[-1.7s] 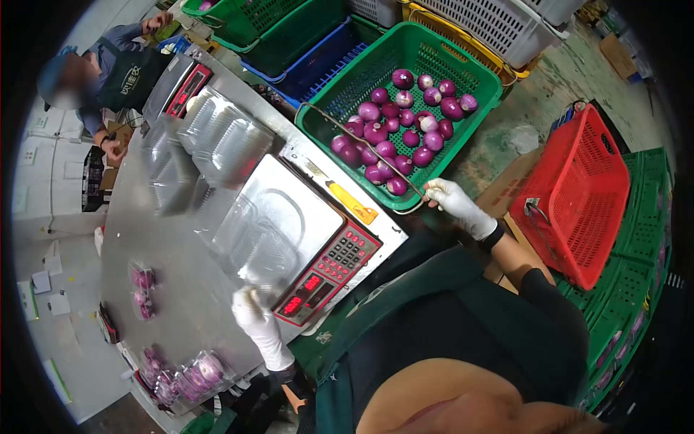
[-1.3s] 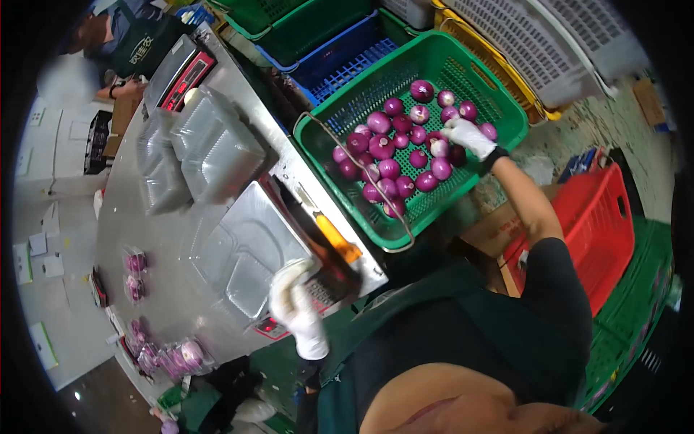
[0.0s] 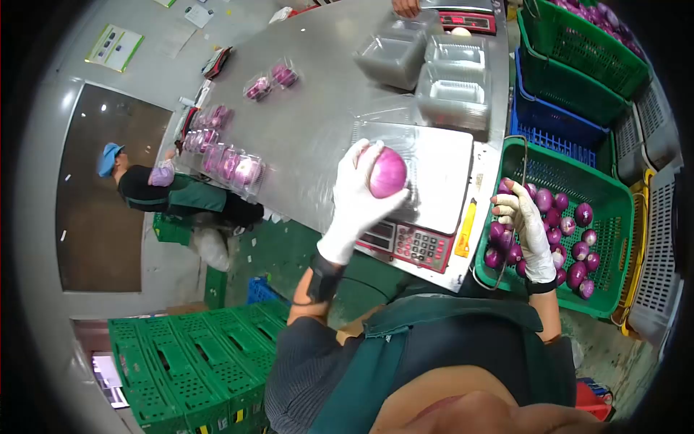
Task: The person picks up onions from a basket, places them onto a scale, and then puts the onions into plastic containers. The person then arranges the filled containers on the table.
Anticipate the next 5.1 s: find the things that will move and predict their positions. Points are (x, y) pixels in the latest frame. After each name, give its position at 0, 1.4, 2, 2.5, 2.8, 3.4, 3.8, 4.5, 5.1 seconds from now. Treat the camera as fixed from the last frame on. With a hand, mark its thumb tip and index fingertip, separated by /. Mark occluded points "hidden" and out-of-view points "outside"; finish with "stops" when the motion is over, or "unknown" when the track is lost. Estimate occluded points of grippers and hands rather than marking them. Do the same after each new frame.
clear plastic clamshell container: (385, 146) (366, 173) (264, 177) (262, 184) stops
large red onion: (386, 174) (381, 173) (265, 173) (260, 185) stops
clear plastic clamshell container: hidden hidden hidden (462, 86) (461, 84) (386, 157) stops
left hand: (408, 194)/(386, 147) (330, 203)/(336, 208) (263, 192)/(271, 187) (453, 106)/(448, 106) (449, 96)/(446, 94) (367, 198)/(367, 185) (539, 248)/(538, 241) (565, 246)/(568, 241) (571, 224)/(559, 229)
right hand: (521, 197)/(506, 184) (410, 186)/(407, 197) (459, 202)/(456, 196) (508, 294)/(512, 284) (506, 306)/(510, 298) (556, 292)/(554, 292) (574, 251)/(574, 256) (557, 250)/(567, 248) (585, 227)/(588, 229)

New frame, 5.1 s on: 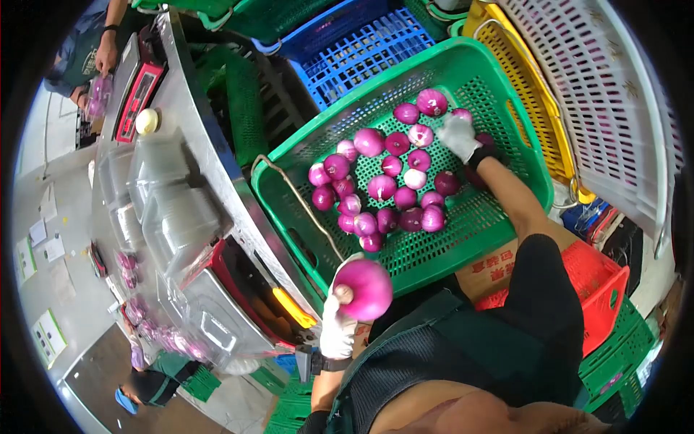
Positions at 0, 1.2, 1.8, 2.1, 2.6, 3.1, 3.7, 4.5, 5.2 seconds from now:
clear plastic clamshell container: (204, 318) (204, 318) (204, 318) (195, 343) (207, 334) (198, 354) (206, 337) (207, 321) (147, 314)
red onion: (363, 290) (201, 392) (205, 366) (205, 366) (207, 353) (196, 372) (205, 359) (201, 342) (148, 325)
red onion: (455, 139) (227, 377) (195, 360) (195, 360) (197, 343) (193, 369) (191, 345) (190, 325) (140, 317)
left hand: (339, 295)/(359, 258) (215, 401)/(185, 383) (167, 347)/(171, 330) (157, 357)/(155, 335) (221, 370)/(212, 362) (203, 381)/(208, 383) (206, 379)/(209, 376) (156, 342)/(154, 344) (150, 335)/(145, 334)
right hand: (438, 131)/(446, 127) (235, 395)/(205, 359) (213, 359)/(197, 355) (202, 352)/(189, 340) (228, 341)/(238, 341) (210, 365)/(220, 367) (198, 358)/(203, 347) (183, 344)/(188, 332) (138, 327)/(137, 316)

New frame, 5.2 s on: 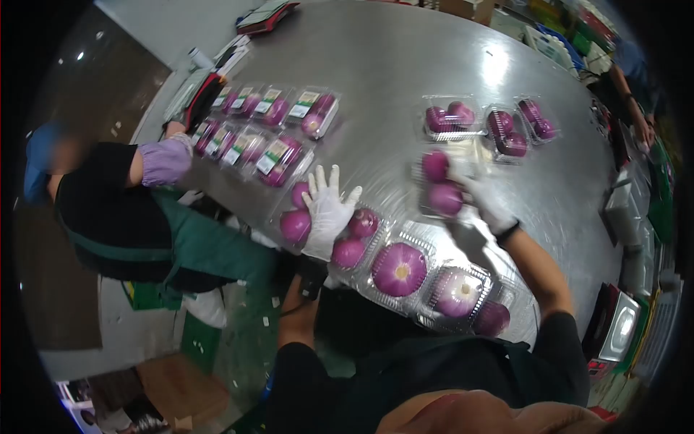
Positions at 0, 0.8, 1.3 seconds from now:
clear plastic clamshell container: (442, 182) (340, 147) (339, 149)
red onion: (436, 166) (340, 134) (338, 133)
clear container of two onions: (450, 117) (404, 165) (384, 177)
clear container of two onions: (506, 132) (506, 132) (468, 119)
left hand: (360, 191)/(333, 167) (359, 161)/(337, 136) (369, 166)/(350, 137)
right hand: (454, 174)/(461, 164) (399, 149)/(403, 124) (460, 104)/(481, 98)

